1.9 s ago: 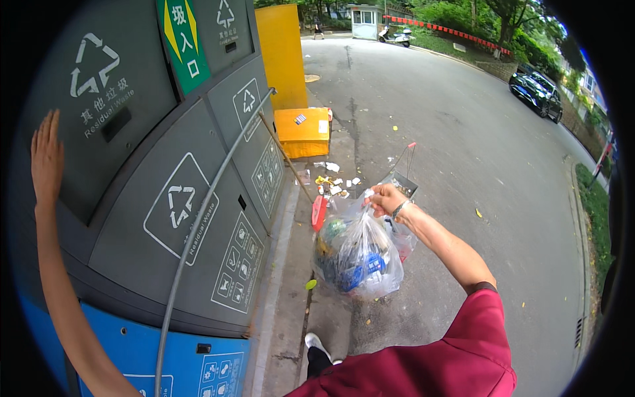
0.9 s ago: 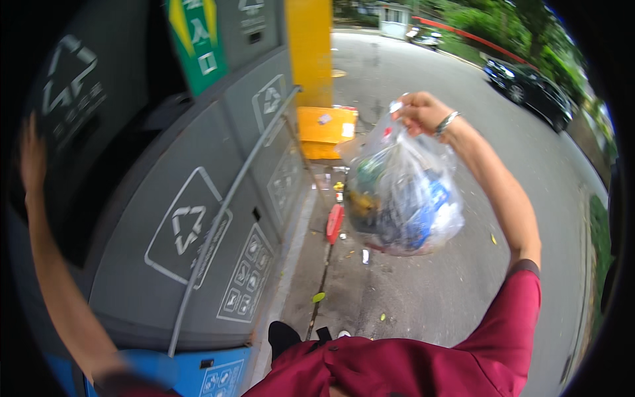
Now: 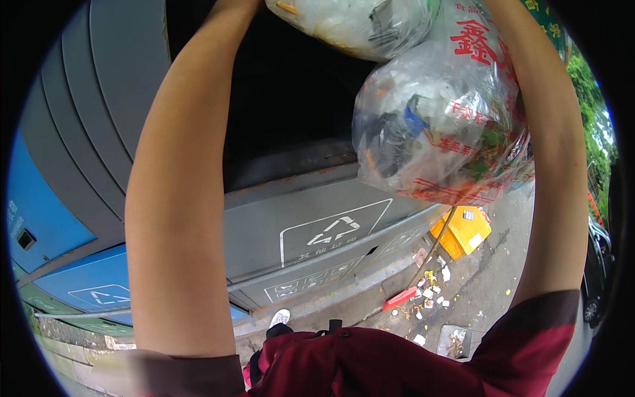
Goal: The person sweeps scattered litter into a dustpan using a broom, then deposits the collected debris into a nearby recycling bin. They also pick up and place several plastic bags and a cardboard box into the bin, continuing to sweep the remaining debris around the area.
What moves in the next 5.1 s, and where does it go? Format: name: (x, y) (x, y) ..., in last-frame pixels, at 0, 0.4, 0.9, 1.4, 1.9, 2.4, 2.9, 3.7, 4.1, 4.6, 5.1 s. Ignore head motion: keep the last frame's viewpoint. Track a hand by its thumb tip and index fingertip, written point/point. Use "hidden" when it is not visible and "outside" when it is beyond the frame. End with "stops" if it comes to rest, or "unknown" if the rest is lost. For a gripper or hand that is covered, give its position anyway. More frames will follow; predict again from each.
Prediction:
gray residual waste bin flap: (307, 10) (297, 4) outside outside (327, 6) (305, 1) (296, 10) (352, 65) (391, 117) stops
clear trash bag with blue packaging: (357, 22) (317, 39) hidden hidden hidden hidden hidden hidden hidden hidden hidden
clear trash bag with red print: (442, 124) (409, 130) (395, 124) (354, 110) (373, 100) (360, 104) hidden hidden hidden hidden hidden
right hand: outside outside (328, 7)/(326, 12) (237, 70)/(230, 64) outside (379, 107)/(346, 69) (343, 33)/(336, 22) (480, 283)/(475, 285) outside outside outside

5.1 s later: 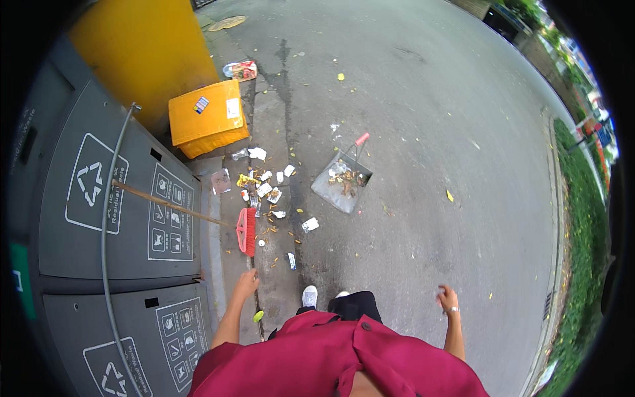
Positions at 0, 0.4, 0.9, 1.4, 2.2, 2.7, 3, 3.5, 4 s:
red broom with wooden handle: (230, 225) (230, 225) (230, 225) (230, 225) (240, 191) (321, 138) (387, 125) (422, 143) (422, 102)
metal dustpan with red grip: (341, 182) (341, 182) (341, 182) (341, 182) (341, 182) (341, 182) (341, 182) (346, 178) (347, 144)
left hand: (259, 280)/(257, 273) (332, 165)/(329, 160) (352, 164)/(351, 163) (260, 191)/(259, 193) (235, 152)/(235, 160) (367, 123)/(367, 116) (356, 167)/(352, 179) (332, 167)/(334, 172) (325, 108)/(329, 111)
right hand: (440, 295)/(439, 288) (443, 216)/(441, 213) (325, 169)/(326, 169) (327, 164)/(323, 162) (321, 135)/(316, 133) (384, 111)/(371, 111) (440, 142)/(432, 136) (450, 142)/(446, 140) (450, 97)/(445, 97)

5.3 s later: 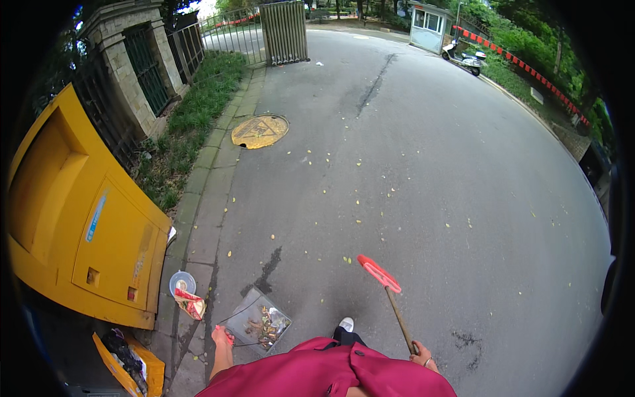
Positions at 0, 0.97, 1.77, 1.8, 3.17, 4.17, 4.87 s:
red broom with wooden handle: (391, 298) (383, 139) (354, 80) (355, 79) (345, 47) (330, 52) (319, 42)
metal dustpan with red grip: (258, 323) (282, 195) (290, 121) (291, 118) (309, 67) (317, 61) (313, 56)
left hand: (223, 326)/(223, 328) (260, 172)/(260, 172) (277, 99)/(276, 99) (278, 96)/(278, 96) (302, 54)/(302, 54) (317, 48)/(316, 50) (317, 43)/(316, 44)
right hand: (412, 357)/(413, 341) (400, 158)/(400, 156) (363, 87)/(365, 88) (364, 86)/(365, 87) (351, 50)/(351, 50) (338, 54)/(337, 54) (330, 41)/(328, 43)

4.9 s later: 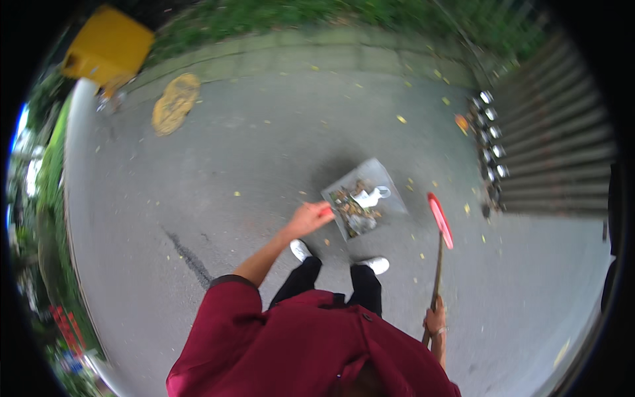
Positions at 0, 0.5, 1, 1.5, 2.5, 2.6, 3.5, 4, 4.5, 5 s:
red broom with wooden handle: (440, 253) (330, 178) (211, 115) (155, 116) (99, 131) (98, 132) (81, 131) (80, 120) (88, 101) (91, 96)
metal dustpan with red grip: (363, 199) (233, 190) (164, 203) (159, 223) (116, 199) (114, 198) (94, 175) (88, 161) (87, 147) (87, 132)
white face mask: (368, 198) (240, 189) (169, 209) (169, 230) (122, 206) (118, 205) (95, 179) (89, 164) (86, 149) (86, 134)
left hand: (333, 217)/(330, 210) (180, 207)/(180, 209) (130, 220)/(131, 225) (121, 230)/(122, 234) (92, 207)/(91, 207) (89, 207)/(89, 206) (77, 180)/(77, 180) (74, 165)/(73, 165) (73, 151)/(72, 151) (74, 137)/(73, 137)
right hand: (429, 311)/(438, 295) (361, 210)/(362, 195) (230, 121)/(232, 116) (161, 115)/(166, 112) (105, 123)/(108, 122) (103, 125)/(105, 124) (85, 128)/(86, 127) (83, 119)/(84, 118) (89, 104)/(90, 103) (90, 100)/(91, 99)

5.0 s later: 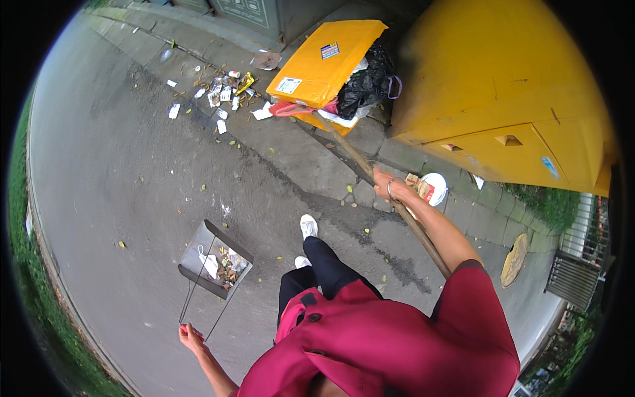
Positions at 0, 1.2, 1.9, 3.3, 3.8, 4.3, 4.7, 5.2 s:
red broom with wooden handle: (332, 132) (432, 151) (440, 111) stops
metal dustpan with red grip: (215, 260) (226, 185) stops
white face mask: (209, 263) (221, 196) stops
yellow taped foam box lid: (325, 62) (325, 62) (323, 36) (333, 42) (336, 41) (335, 39) (343, 38) (342, 38)
black trash bag with purple drawstring: (378, 67) (378, 67) (378, 67) (378, 67) (378, 67) (378, 67) (378, 67) (383, 47)
black plastic bag: (357, 96) (357, 96) (372, 85) (406, 76) (406, 61) (383, 67) (409, 59) (409, 59)
left hand: (187, 322)/(189, 328) (282, 114)/(268, 89) (298, 65)/(296, 49) (315, 65)/(312, 47) (319, 64)/(316, 47) (316, 61)/(312, 46) (324, 64)/(320, 48) (322, 67)/(319, 47)
right hand: (379, 187)/(380, 177) (464, 156)/(455, 157) (368, 103)/(370, 106) (412, 105)/(409, 106) (382, 82)/(382, 81) (320, 89)/(325, 80) (389, 106)/(399, 99) (372, 44)/(370, 45)

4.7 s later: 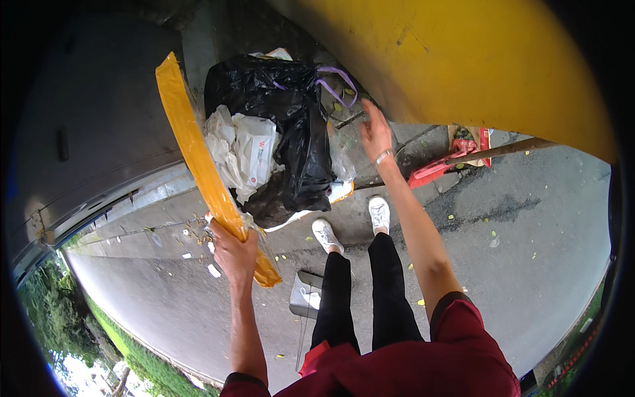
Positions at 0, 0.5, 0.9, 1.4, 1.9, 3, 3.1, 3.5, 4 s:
yellow taped foam box lid: (210, 171) (211, 165) (203, 170) (203, 173) (205, 177) (264, 134) (262, 131) (268, 131) (264, 137)
black trash bag with purple drawstring: (256, 82) (258, 78) (248, 79) (248, 87) (265, 88) (301, 82) (301, 82) (301, 82) hidden
black plastic bag: (306, 159) (306, 159) (306, 159) (306, 159) (306, 159) (326, 157) (322, 156) (340, 146) hidden
left hand: (247, 231)/(219, 221) (251, 230)/(217, 216) (244, 228)/(213, 219) (241, 227)/(209, 217) (230, 228)/(202, 216) (297, 166)/(282, 144) (289, 167)/(273, 145) (328, 152)/(314, 132) (339, 151)/(331, 134)
right hand: (365, 128)/(367, 103) (241, 118)/(242, 120) (216, 126)/(221, 133) (275, 0)/(271, 15) (264, 13)/(255, 30) (341, 197)/(335, 182) (331, 212)/(328, 206) (356, 236)/(348, 225) (276, 123)/(259, 110)

